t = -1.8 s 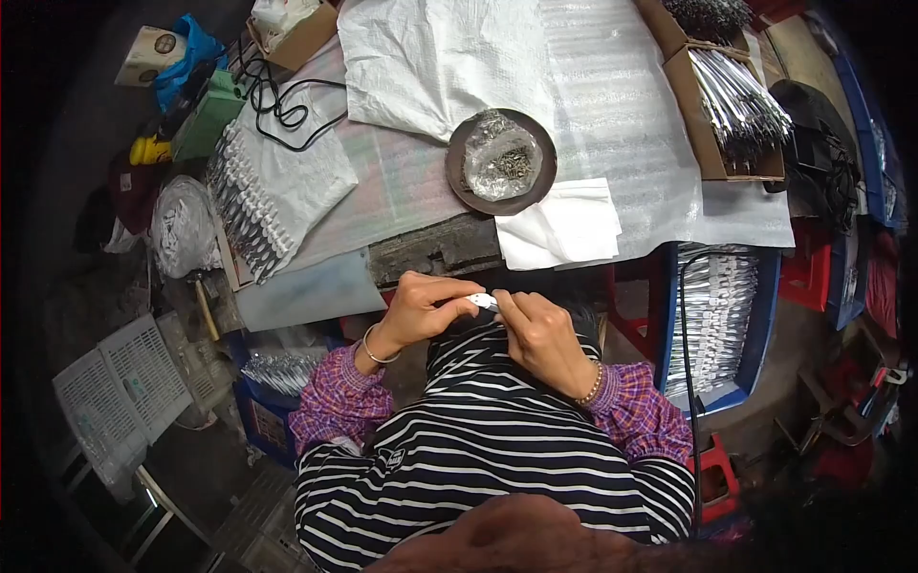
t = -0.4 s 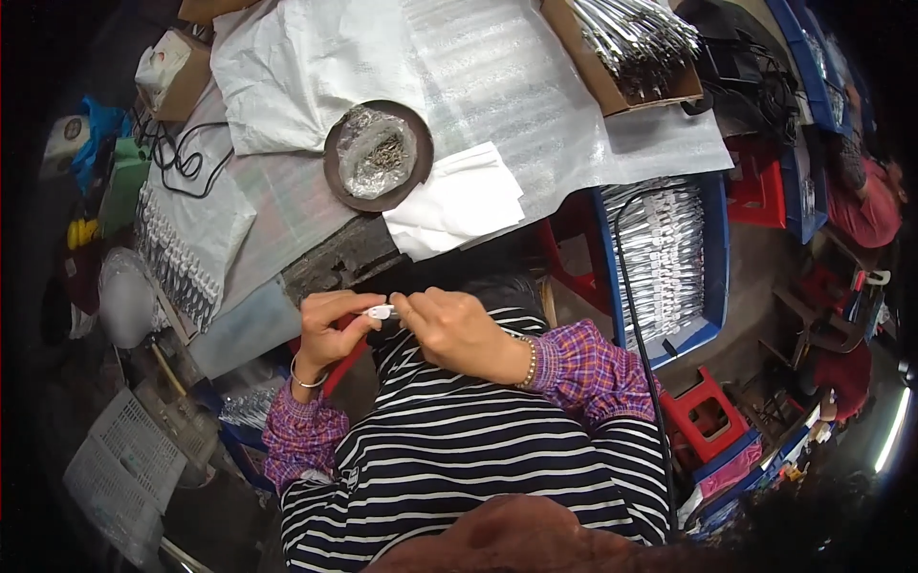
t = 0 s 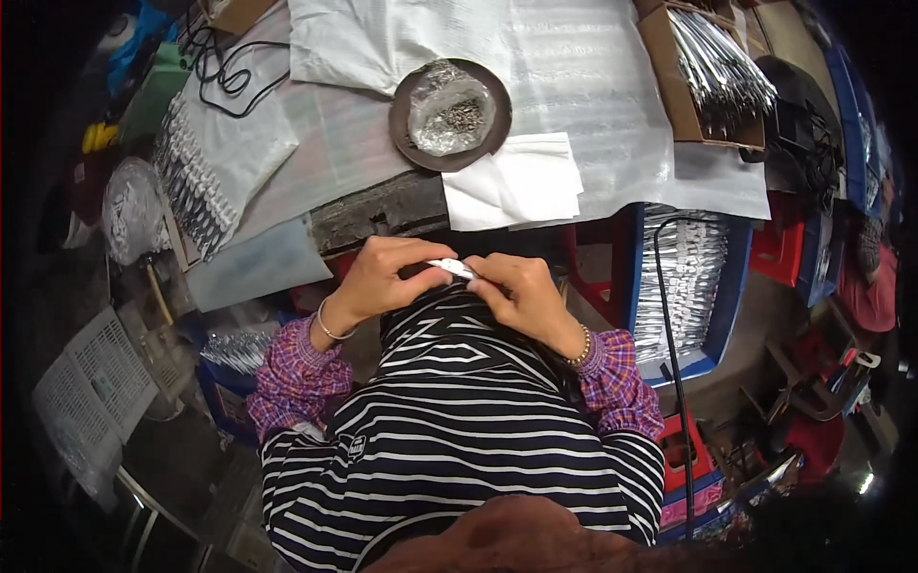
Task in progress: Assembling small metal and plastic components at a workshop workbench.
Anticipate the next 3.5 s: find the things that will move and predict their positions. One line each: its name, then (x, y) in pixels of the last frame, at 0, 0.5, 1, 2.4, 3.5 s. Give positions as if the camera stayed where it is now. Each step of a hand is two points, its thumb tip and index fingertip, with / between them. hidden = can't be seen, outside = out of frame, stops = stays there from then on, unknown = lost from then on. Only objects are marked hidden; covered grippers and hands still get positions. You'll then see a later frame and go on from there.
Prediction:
left hand: (445, 277)/(448, 256) (449, 284)/(452, 262) (445, 278)/(447, 263) (434, 260)/(442, 237) (456, 128)/(455, 119)

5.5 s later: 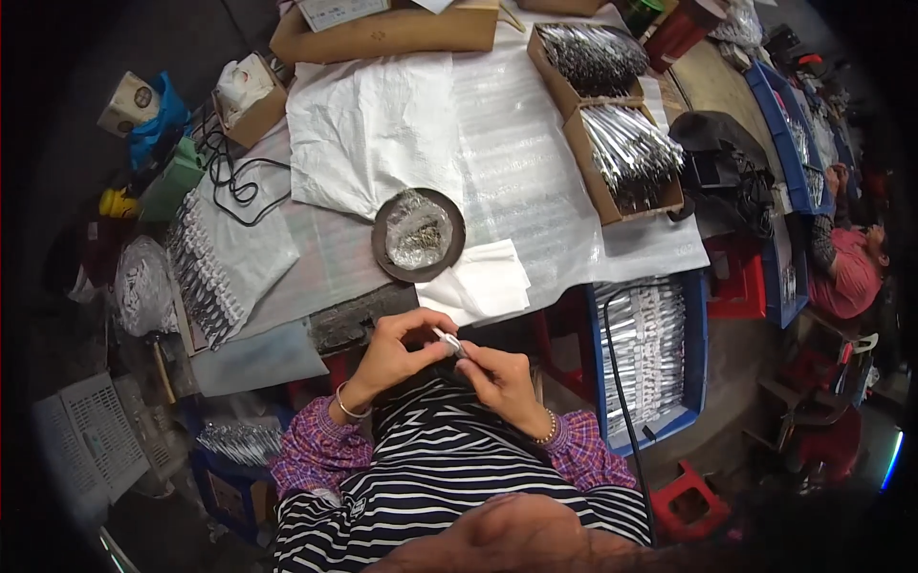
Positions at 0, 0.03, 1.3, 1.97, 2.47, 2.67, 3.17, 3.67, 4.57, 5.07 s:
metal tweezers with white plastic piece: (453, 345) (455, 344) (443, 352) (441, 354) (450, 346) (451, 349) (444, 352) stops
right hand: (464, 364)/(460, 343) (465, 363)/(459, 343) (454, 367)/(447, 350) (453, 368)/(444, 351) (456, 364)/(450, 349) (460, 363)/(451, 349) (452, 365)/(445, 351) (450, 368)/(443, 356) (447, 367)/(439, 355) (453, 364)/(445, 350)

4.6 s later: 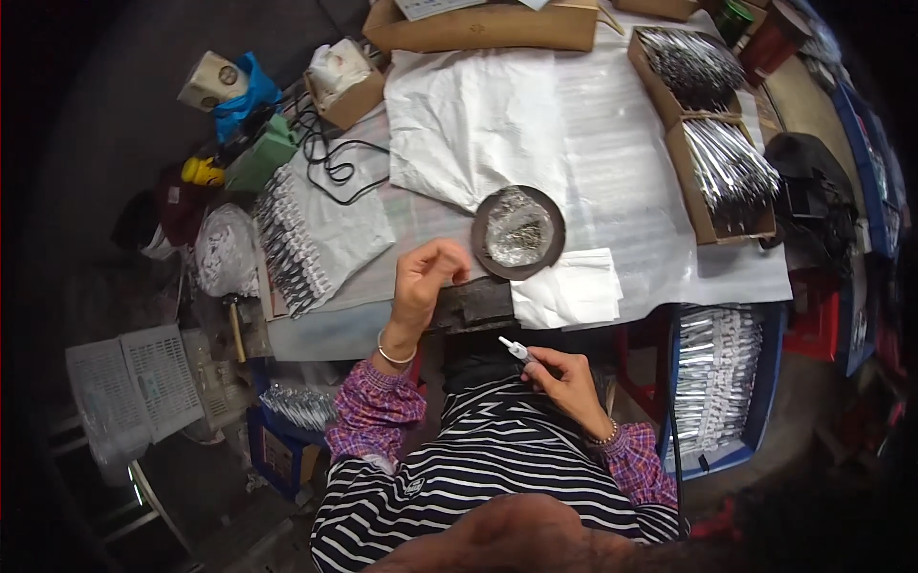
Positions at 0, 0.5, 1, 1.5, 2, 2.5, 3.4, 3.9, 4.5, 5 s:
metal tweezers with white plastic piece: (521, 352) (527, 351) (538, 349) (535, 347) (539, 348) (540, 346) (543, 340) (543, 337) (542, 336) (540, 343)
left hand: (454, 252)/(463, 268) (526, 243)/(531, 235) (537, 241)/(535, 236) (536, 240)/(542, 234) (533, 238)/(537, 235) (537, 241)/(537, 237) (526, 335)/(527, 327) (526, 336)/(526, 330) (527, 334)/(525, 327) (520, 330)/(528, 310)
right hand: (529, 366)/(522, 352) (535, 363)/(529, 348) (544, 365)/(538, 350) (541, 362)/(535, 348) (543, 362)/(537, 349) (544, 360)/(539, 346) (546, 352)/(543, 331) (545, 352)/(542, 331) (546, 354)/(544, 330) (545, 357)/(536, 340)

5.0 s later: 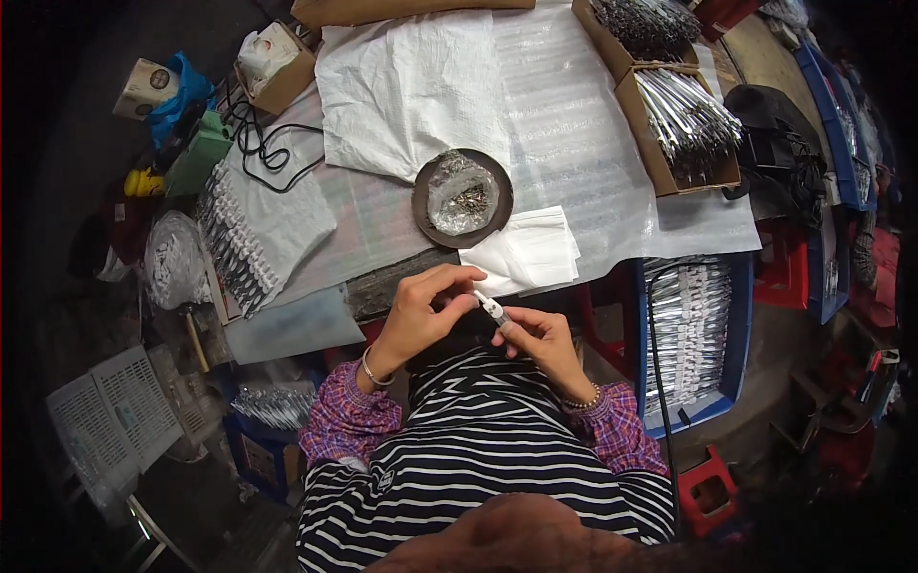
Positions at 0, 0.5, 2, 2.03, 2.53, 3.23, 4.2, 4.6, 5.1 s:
metal tweezers with white plastic piece: (496, 312) (502, 322) (504, 311) (499, 311) (381, 278) (239, 246) hidden hidden hidden
left hand: (473, 301)/(480, 279) (484, 316)/(489, 307) (482, 314)/(487, 302) (484, 315)/(488, 299) (375, 287)/(379, 268) (244, 245)/(242, 230) (250, 570)/outside outside outside
right hand: (504, 326)/(492, 309) (504, 329)/(491, 320) (504, 323)/(493, 323) (506, 319)/(495, 318) (498, 317)/(485, 310) (512, 328)/(493, 321) (754, 247)/(751, 233) (728, 99)/(726, 93) (700, 90)/(711, 96)

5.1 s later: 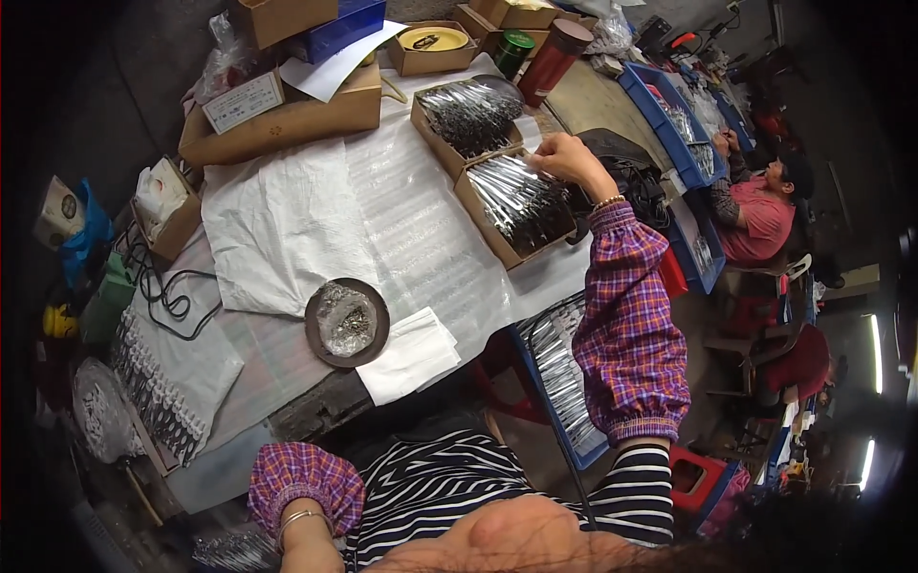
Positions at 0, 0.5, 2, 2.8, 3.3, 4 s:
bare metal tweezers: hidden hidden (554, 165) (520, 429) (419, 429) (418, 436)
right hand: (527, 161)/(538, 161) (522, 164)/(534, 162) (565, 160)/(551, 157) (523, 429)/(513, 430) (414, 419)/(391, 420) (413, 428)/(385, 428)

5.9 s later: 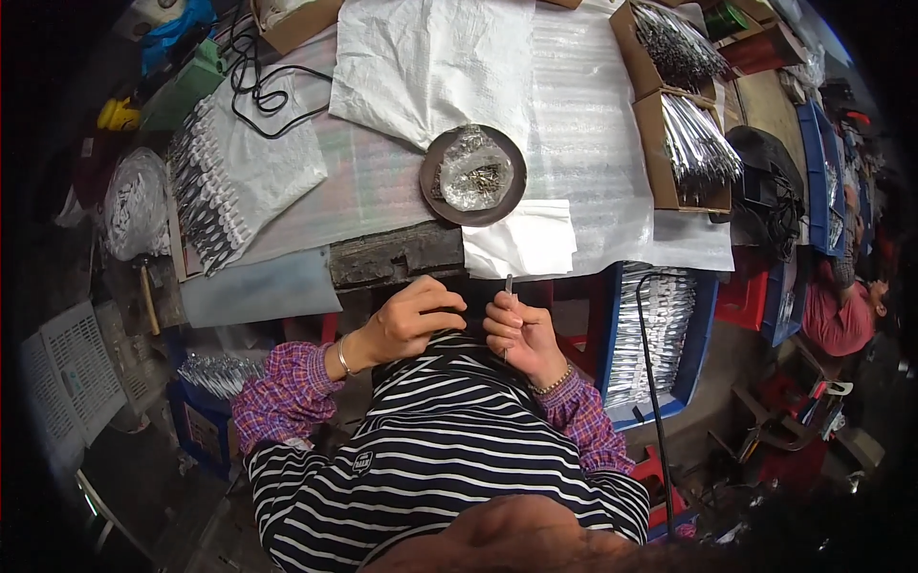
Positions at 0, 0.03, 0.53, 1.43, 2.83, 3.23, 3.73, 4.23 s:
bare metal tweezers: (508, 309) (508, 310) (504, 311) (476, 321) (471, 333) stops
left hand: (434, 327)/(457, 323) (434, 327)/(457, 323) (450, 321)/(458, 318) (414, 275)/(411, 311) (452, 307)/(451, 308) (450, 303)/(449, 306) (449, 305)/(447, 307) (454, 312)/(451, 307)
right hand: (514, 297)/(514, 307) (513, 297)/(513, 307) (511, 299)/(507, 308) (476, 318)/(461, 316) (479, 327)/(470, 319) (479, 335)/(472, 321) (477, 336)/(471, 327) (471, 334)/(467, 329)

